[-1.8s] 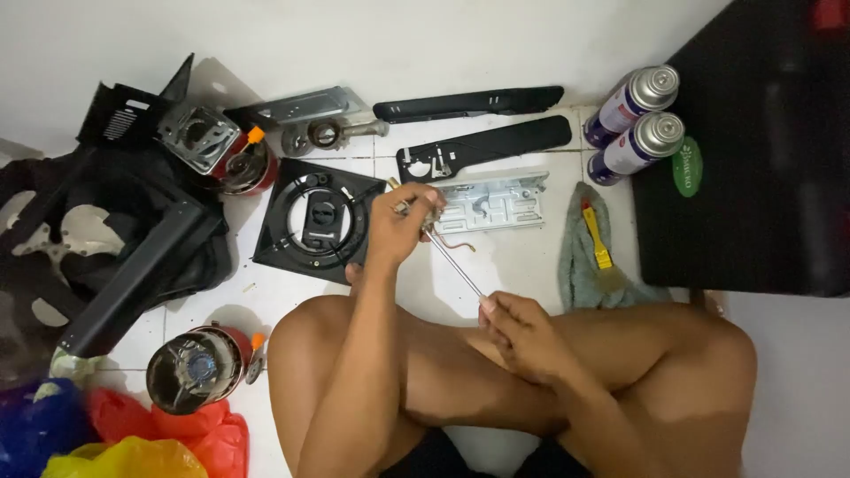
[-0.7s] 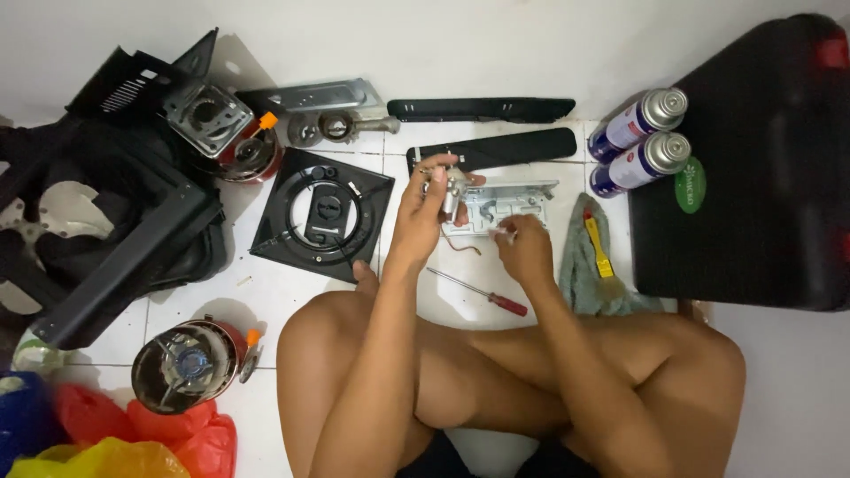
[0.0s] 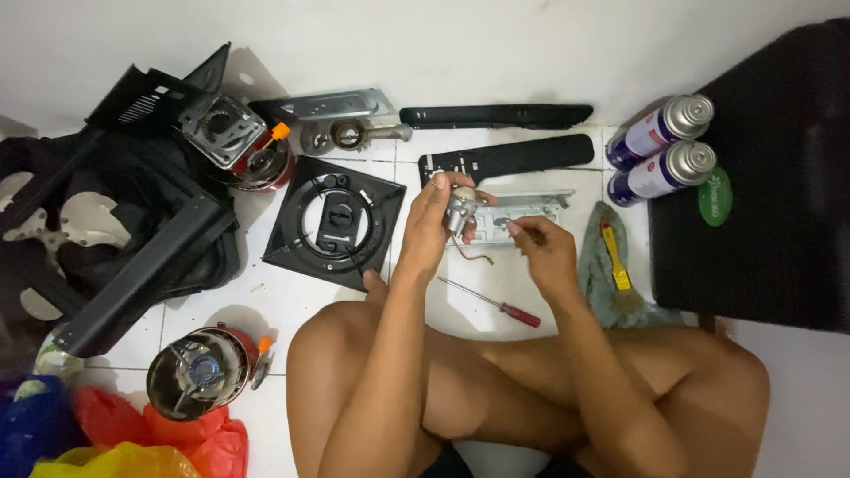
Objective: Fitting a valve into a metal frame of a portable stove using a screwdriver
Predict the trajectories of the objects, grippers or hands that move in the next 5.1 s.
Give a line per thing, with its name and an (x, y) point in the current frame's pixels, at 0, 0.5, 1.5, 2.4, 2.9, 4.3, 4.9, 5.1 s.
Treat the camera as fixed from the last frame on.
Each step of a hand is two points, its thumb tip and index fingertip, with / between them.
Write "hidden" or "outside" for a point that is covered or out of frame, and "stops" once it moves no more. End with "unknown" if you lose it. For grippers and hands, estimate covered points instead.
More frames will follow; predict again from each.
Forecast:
silver gas valve: (460, 208) (480, 222) (499, 232) (495, 229) (493, 230) (495, 238) (509, 227) (507, 226)
small curved metal bracket: (514, 227) (515, 238) (531, 262) (530, 263) (521, 257) (507, 256) (513, 257) (514, 254)
left hand: (437, 174)/(469, 183) (501, 212)/(494, 203) (528, 246)/(518, 218) (519, 242)/(509, 216) (513, 241)/(506, 217) (484, 206)/(492, 220) (521, 235)/(511, 205) (518, 234)/(505, 204)
right hand: (514, 229)/(513, 227) (529, 244)/(530, 246) (548, 257)/(556, 253) (553, 263)/(548, 250) (533, 276)/(538, 261) (527, 266)/(529, 257) (535, 268)/(533, 257) (538, 266)/(536, 255)

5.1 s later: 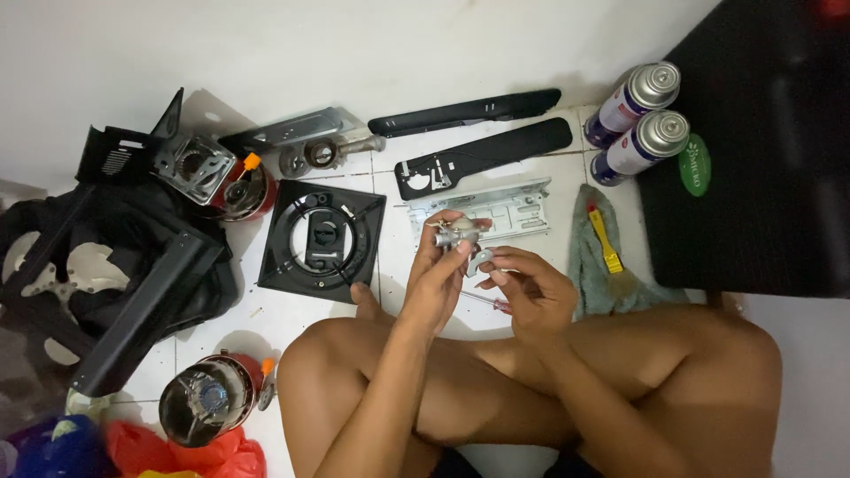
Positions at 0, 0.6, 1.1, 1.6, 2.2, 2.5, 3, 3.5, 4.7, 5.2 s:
left hand: (468, 243)/(457, 213) (474, 242)/(462, 210) (466, 246)/(465, 213) (476, 258)/(473, 214) (476, 262)/(472, 223) (475, 260)/(473, 228) (465, 260)/(470, 225) (456, 245)/(463, 243) (452, 227)/(460, 231) (450, 224)/(467, 229)
right hand: (497, 271)/(494, 261) (494, 269)/(494, 260) (492, 267)/(493, 257) (495, 267)/(496, 258) (489, 274)/(487, 262) (489, 272)/(486, 260) (484, 271)/(478, 268) (483, 269)/(480, 258) (484, 263)/(496, 240) (488, 267)/(491, 248)

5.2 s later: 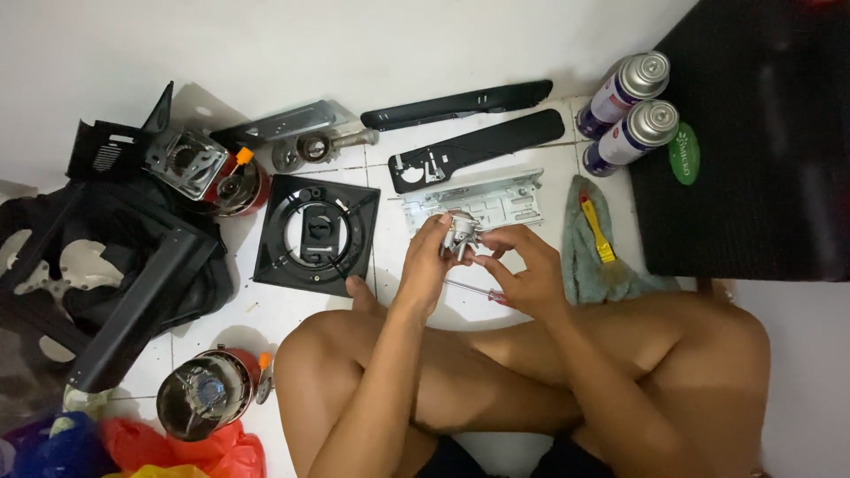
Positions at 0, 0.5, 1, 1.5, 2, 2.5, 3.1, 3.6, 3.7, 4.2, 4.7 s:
small curved metal bracket: (466, 242) (469, 245) (469, 250) (496, 241) (491, 246) (483, 248) (472, 246) (470, 248) stops
left hand: (443, 215)/(460, 220) (453, 218)/(464, 220) (452, 217)/(463, 220) (473, 233)/(459, 210) (485, 247)/(457, 205) (471, 238)/(452, 207) (463, 242)/(464, 207) (462, 244)/(462, 211) (464, 244)/(463, 210) (467, 240)/(464, 213) (460, 237)/(458, 215)
right hand: (481, 257)/(483, 238) (485, 247)/(480, 243) (481, 260)/(471, 268) (510, 234)/(512, 237) (499, 235)/(505, 241) (497, 247)/(488, 242) (488, 252)/(483, 251) (486, 253)/(481, 250) (485, 254)/(480, 251) (480, 257)/(475, 252) (475, 260)/(471, 249)

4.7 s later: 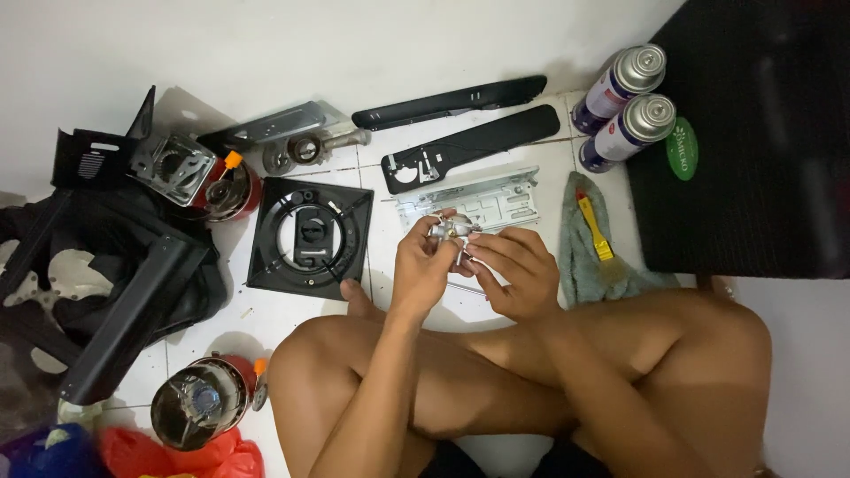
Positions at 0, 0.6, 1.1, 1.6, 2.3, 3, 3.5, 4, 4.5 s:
silver gas valve: (452, 230) (439, 222) (401, 213) (426, 213) (419, 211) (414, 209) (410, 209) (414, 207) (416, 203)
small curved metal bracket: (460, 247) (451, 234) (413, 223) (435, 224) (432, 221) (429, 217) (425, 215) (432, 215) (433, 213)
left hand: (456, 238)/(453, 215) (445, 228)/(436, 217) (406, 216)/(392, 197) (430, 221)/(405, 191) (424, 216)/(400, 187) (417, 211)/(394, 193) (415, 210)/(386, 189) (424, 213)/(392, 184) (422, 209)/(401, 184)
right hand: (471, 261)/(467, 250) (482, 251)/(473, 235) (500, 248)/(498, 240) (476, 219)/(478, 217) (482, 223)/(481, 224) (440, 241)/(438, 241) (427, 251)/(422, 250) (433, 263)/(428, 258) (432, 268)/(424, 262)

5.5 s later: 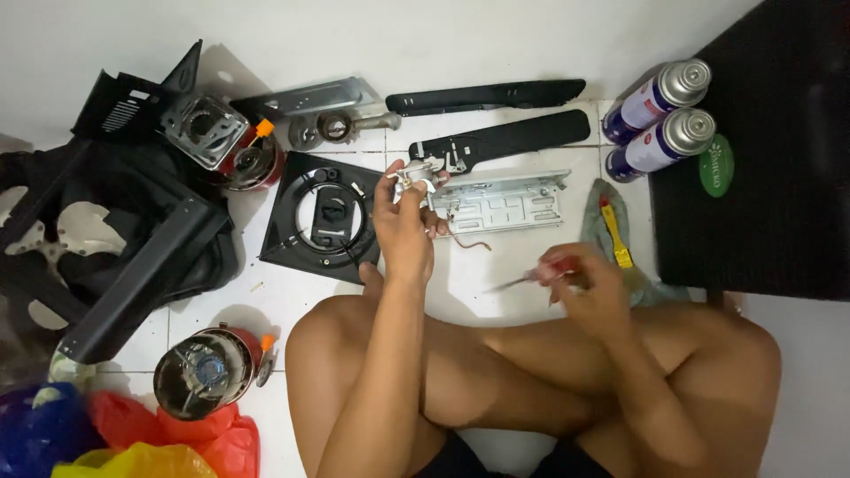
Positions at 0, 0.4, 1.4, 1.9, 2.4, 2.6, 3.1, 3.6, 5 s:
silver gas valve: (417, 181) (418, 184) (431, 182) (422, 180) (429, 182) (431, 182) (425, 182) (424, 182) (450, 204)
red-handled screwdriver: (534, 276) (527, 303) (544, 294) (561, 297) (560, 293) (560, 294) (551, 298) (541, 294) (600, 259)
small curved metal bracket: (428, 190) (431, 193) (450, 197) (441, 192) (450, 196) (453, 198) (446, 196) (445, 195) (471, 212)
left hand: (421, 183)/(399, 160) (419, 194)/(402, 166) (443, 199)/(409, 162) (432, 194)/(400, 159) (441, 197)/(407, 159) (444, 198)/(410, 160) (438, 196)/(408, 161) (437, 195)/(405, 162) (462, 210)/(447, 185)
right hand: (545, 271)/(551, 261) (580, 348)/(604, 321) (578, 338)/(609, 309) (619, 334)/(638, 303) (611, 321)/(636, 301) (617, 332)/(640, 301) (599, 328)/(630, 313) (586, 334)/(611, 310) (661, 288)/(686, 261)

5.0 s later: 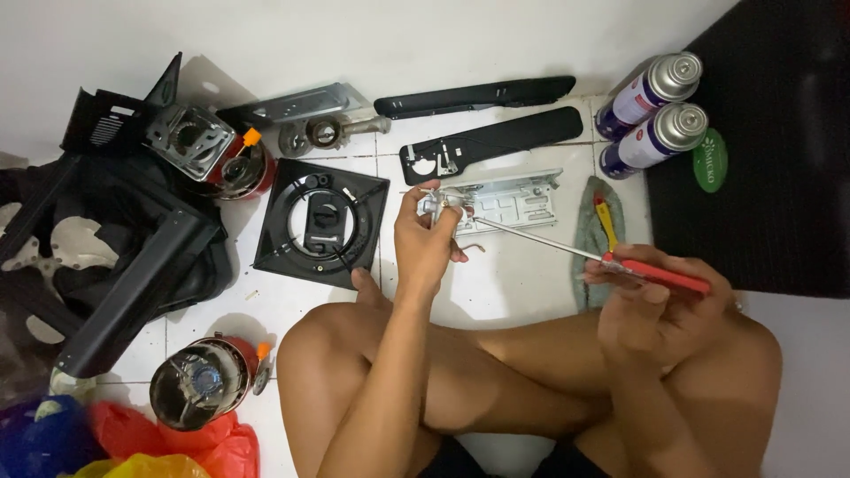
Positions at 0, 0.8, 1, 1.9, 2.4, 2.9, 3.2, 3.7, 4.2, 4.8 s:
silver gas valve: (441, 204) (431, 201) (431, 200) (453, 196) (459, 200) (466, 205) (467, 204) (471, 206) (474, 205) (482, 210)
red-handled screwdriver: (592, 258) (551, 286) (549, 285) (580, 269) (575, 259) (577, 257) (578, 257) (582, 259) stops
small curved metal bracket: (462, 212) (451, 207) (451, 207) (468, 217) (473, 221) (479, 226) (480, 225) (484, 229) (485, 230) (489, 239)
left hand: (453, 211)/(438, 185) (439, 204)/(424, 179) (438, 204)/(423, 178) (460, 216)/(445, 172) (469, 221)/(454, 174) (474, 225)/(461, 177) (473, 225)/(460, 176) (480, 227)/(467, 179) (482, 229)/(470, 178) (485, 238)/(478, 182)
right hand: (654, 287)/(679, 259) (601, 313)/(625, 287) (600, 314)/(624, 283) (652, 291)/(661, 263) (648, 271)/(650, 243) (650, 265)/(650, 239) (653, 266)/(652, 240) (656, 262)/(655, 239) (650, 272)/(654, 248) (657, 267)/(658, 248)

